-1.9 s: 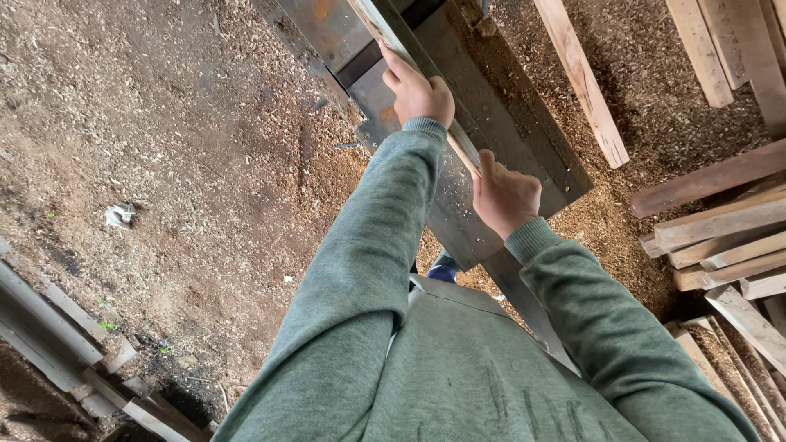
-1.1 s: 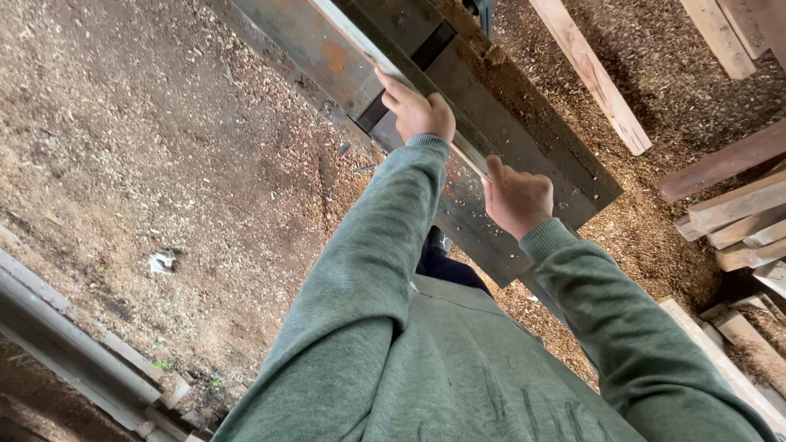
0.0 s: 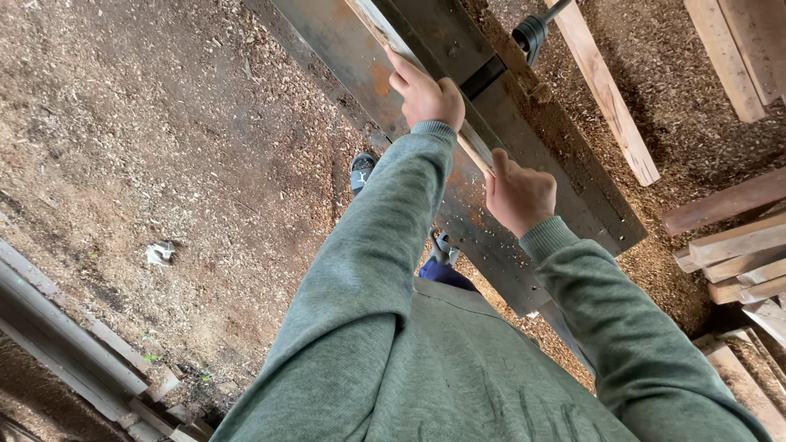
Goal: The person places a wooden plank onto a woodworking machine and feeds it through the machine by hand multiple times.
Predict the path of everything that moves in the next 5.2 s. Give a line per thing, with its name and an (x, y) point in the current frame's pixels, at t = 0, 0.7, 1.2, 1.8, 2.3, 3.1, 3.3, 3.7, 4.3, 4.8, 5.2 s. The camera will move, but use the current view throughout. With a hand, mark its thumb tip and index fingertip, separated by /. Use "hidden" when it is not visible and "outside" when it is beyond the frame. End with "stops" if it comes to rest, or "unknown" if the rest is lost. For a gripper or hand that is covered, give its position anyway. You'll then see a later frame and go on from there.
wide wooden plank: (393, 39) (390, 28) (384, 19) (388, 12) (390, 9) (449, 106) (449, 105) (432, 79) (405, 59) (442, 108) (470, 193)
left hand: (436, 84)/(381, 49) (433, 74)/(376, 37) (428, 61)/(368, 22) (426, 51)/(365, 11) (424, 43)/(361, 3) (414, 28)/outside (411, 25)/outside outside outside (502, 178)/(441, 136) (513, 235)/(456, 201)
right hand: (487, 169)/(498, 161) (484, 162)/(496, 151) (480, 154)/(491, 140) (477, 148)/(490, 134) (475, 144)/(487, 127) (468, 133)/(480, 114) (467, 129)/(478, 112) (449, 105)/(459, 89) (425, 93)/(437, 83) (539, 269)/(554, 261) (557, 323)/(570, 318)

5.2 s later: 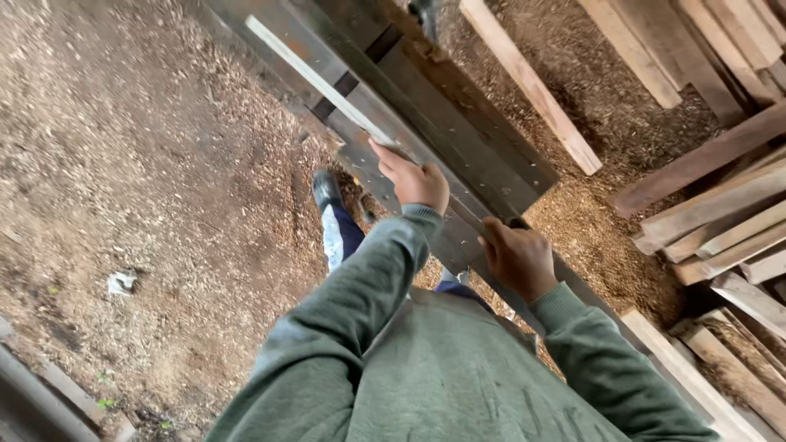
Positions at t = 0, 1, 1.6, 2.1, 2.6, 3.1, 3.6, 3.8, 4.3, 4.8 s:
wide wooden plank: (378, 133) (419, 197) (386, 165) (373, 149) (363, 137) (352, 123) (348, 113) (347, 111) (343, 108) (343, 96)
left hand: (427, 166)/(367, 141) (462, 227)/(413, 206) (425, 190)/(375, 171) (414, 176)/(364, 157) (404, 167)/(354, 146) (390, 150)/(340, 130) (388, 141)/(338, 120) (386, 138)/(336, 118) (381, 136)/(331, 115) (374, 121)/(323, 99)
right hand: (483, 240)/(492, 231) (512, 291)/(524, 288) (479, 253)/(490, 250) (464, 237)/(473, 231) (455, 227)/(468, 225) (444, 212)/(454, 206) (443, 204)/(452, 196) (442, 202)/(451, 195) (438, 199)/(446, 190) (431, 186)/(441, 180)

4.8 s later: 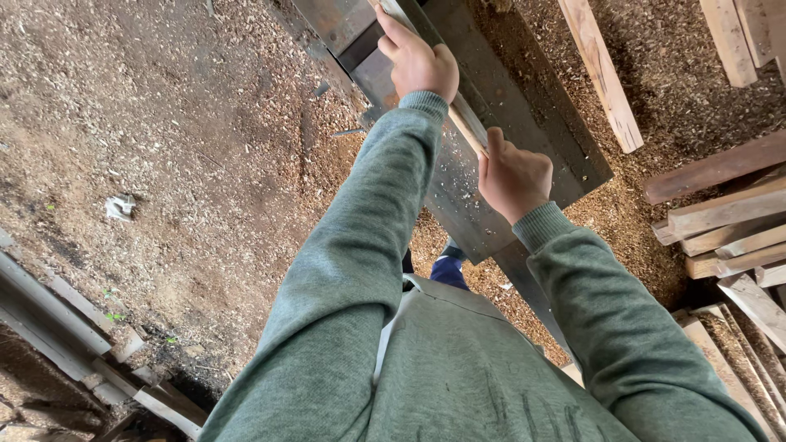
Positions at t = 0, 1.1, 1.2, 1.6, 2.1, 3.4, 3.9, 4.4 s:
wide wooden plank: (395, 10) (466, 103) (464, 101) (458, 98) (458, 88) (440, 45) outside (383, 64)
left hand: (428, 52)/(368, 9) (424, 29)/outside (426, 28)/outside (422, 22)/outside (414, 4)/outside outside unknown
right hand: (480, 150)/(495, 145) (480, 135)/(494, 137) (481, 136)/(493, 135) (477, 133)/(491, 125) (474, 120)/(488, 109) (455, 84)/(470, 68) (392, 0)/outside (430, 113)/(449, 85)

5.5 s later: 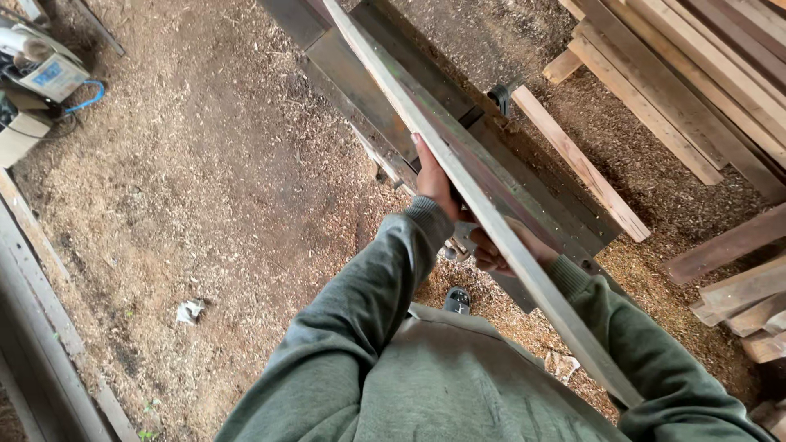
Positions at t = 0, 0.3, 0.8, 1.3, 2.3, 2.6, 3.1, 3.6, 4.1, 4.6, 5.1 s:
wide wooden plank: (457, 174) (463, 177) (478, 127) (519, 130) (536, 337) (556, 334) (589, 366) (563, 345) (534, 319) (522, 303) (498, 279)
left hand: (413, 138)/(447, 149) (414, 130)/(449, 140) (461, 99)/(450, 98) (523, 91)/(471, 96) (529, 327)/(514, 320) (538, 333)/(524, 319) (572, 366)/(558, 359) (538, 354)/(529, 353) (541, 333)/(519, 297) (545, 317)/(521, 284) (485, 246)/(460, 222)
right hand: (492, 211)/(466, 221) (493, 223)/(466, 248) (523, 196)/(497, 218) (592, 194)/(555, 189) (554, 429)/(562, 401) (598, 424)/(592, 396) outside/(639, 427) (603, 430)/(604, 408) (558, 383)/(559, 361) (547, 373)/(551, 347) (518, 348)/(522, 320)

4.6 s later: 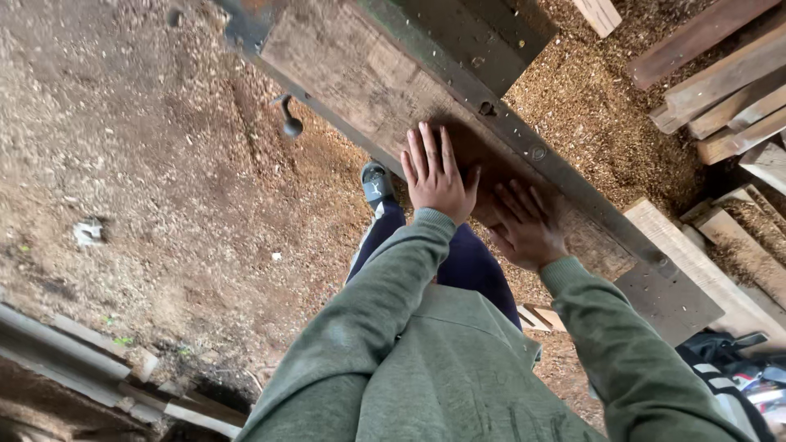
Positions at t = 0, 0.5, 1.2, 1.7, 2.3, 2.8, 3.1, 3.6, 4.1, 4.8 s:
wide wooden plank: (448, 150) (403, 128) (418, 139) (426, 146) (437, 150) (441, 140) (434, 124) (427, 91) (419, 74) (410, 57)
left hand: (479, 165)/(439, 126) (372, 78)/(319, 45) (358, 48)/(302, 26) (375, 73)/(321, 59) (441, 126)/(386, 104) (426, 92)/(375, 65) (420, 71)/(366, 45) (407, 30)/(355, 6) (400, 17)/outside outside
right hand: (491, 229)/(494, 196) (447, 216)/(448, 179) (508, 238)/(509, 206) (501, 244)/(497, 218) (492, 244)/(487, 214) (488, 231)/(482, 198) (485, 215)/(479, 179) (479, 182)/(472, 148) (473, 168)/(466, 135) (462, 156)/(456, 123)

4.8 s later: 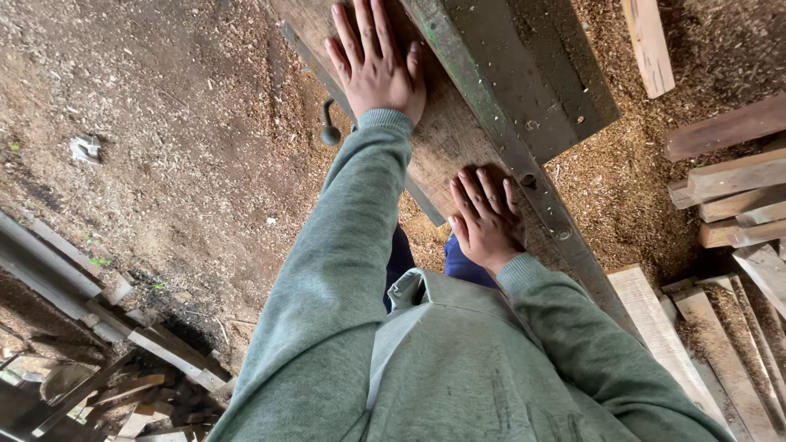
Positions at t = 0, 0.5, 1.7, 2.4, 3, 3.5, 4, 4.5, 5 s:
wide wooden plank: (430, 108) (430, 105) (422, 101) (423, 96) (422, 94) (421, 91) (421, 89) stops
left hand: (415, 36)/outside (380, 56)/outside (403, 31)/outside (383, 28)/outside (385, 33)/outside (380, 29)/outside (381, 28)/outside (382, 20)/outside (378, 17)/outside
right hand: (451, 218)/(455, 183) (451, 216)/(455, 180) (447, 210)/(450, 173) (446, 206)/(450, 169) (443, 205)/(448, 167) (444, 202)/(448, 164) stops

